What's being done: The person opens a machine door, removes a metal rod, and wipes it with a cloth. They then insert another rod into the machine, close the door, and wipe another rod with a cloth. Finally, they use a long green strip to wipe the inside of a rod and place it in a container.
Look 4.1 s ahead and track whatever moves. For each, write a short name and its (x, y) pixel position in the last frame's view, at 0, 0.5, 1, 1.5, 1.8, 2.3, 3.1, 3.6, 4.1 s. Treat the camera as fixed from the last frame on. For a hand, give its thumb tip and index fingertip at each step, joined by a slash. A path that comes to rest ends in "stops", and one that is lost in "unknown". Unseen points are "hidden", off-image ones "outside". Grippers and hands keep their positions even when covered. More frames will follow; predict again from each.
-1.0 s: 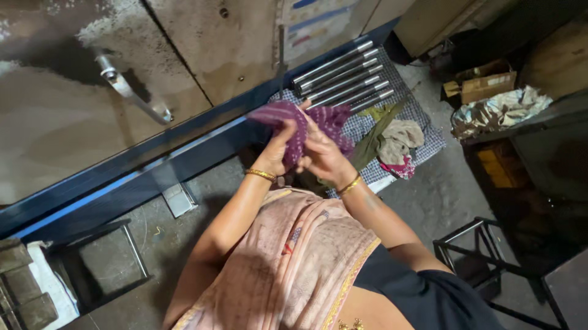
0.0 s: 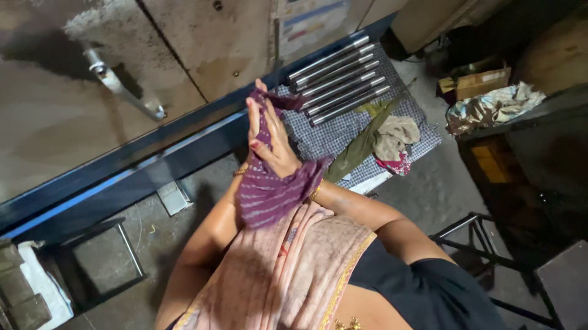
purple dotted cloth: (274, 179) (304, 121) (265, 126) (257, 146) (266, 145) (298, 121) (323, 114) (442, 113) (423, 133)
left hand: (255, 114)/(262, 91) (248, 123)/(285, 105) (261, 125)/(271, 118) (260, 113)/(269, 94) (276, 119)/(293, 101) (280, 115)/(312, 106) (303, 131)/(330, 131) (259, 131)/(267, 126) (186, 114)/(190, 104)
right hand: (259, 138)/(263, 107) (338, 71)/(326, 60) (269, 155)/(271, 119) (257, 151)/(256, 122) (265, 148)/(258, 134) (296, 140)/(299, 112) (328, 115)/(324, 115) (454, 96)/(463, 99) (353, 89)/(361, 74)

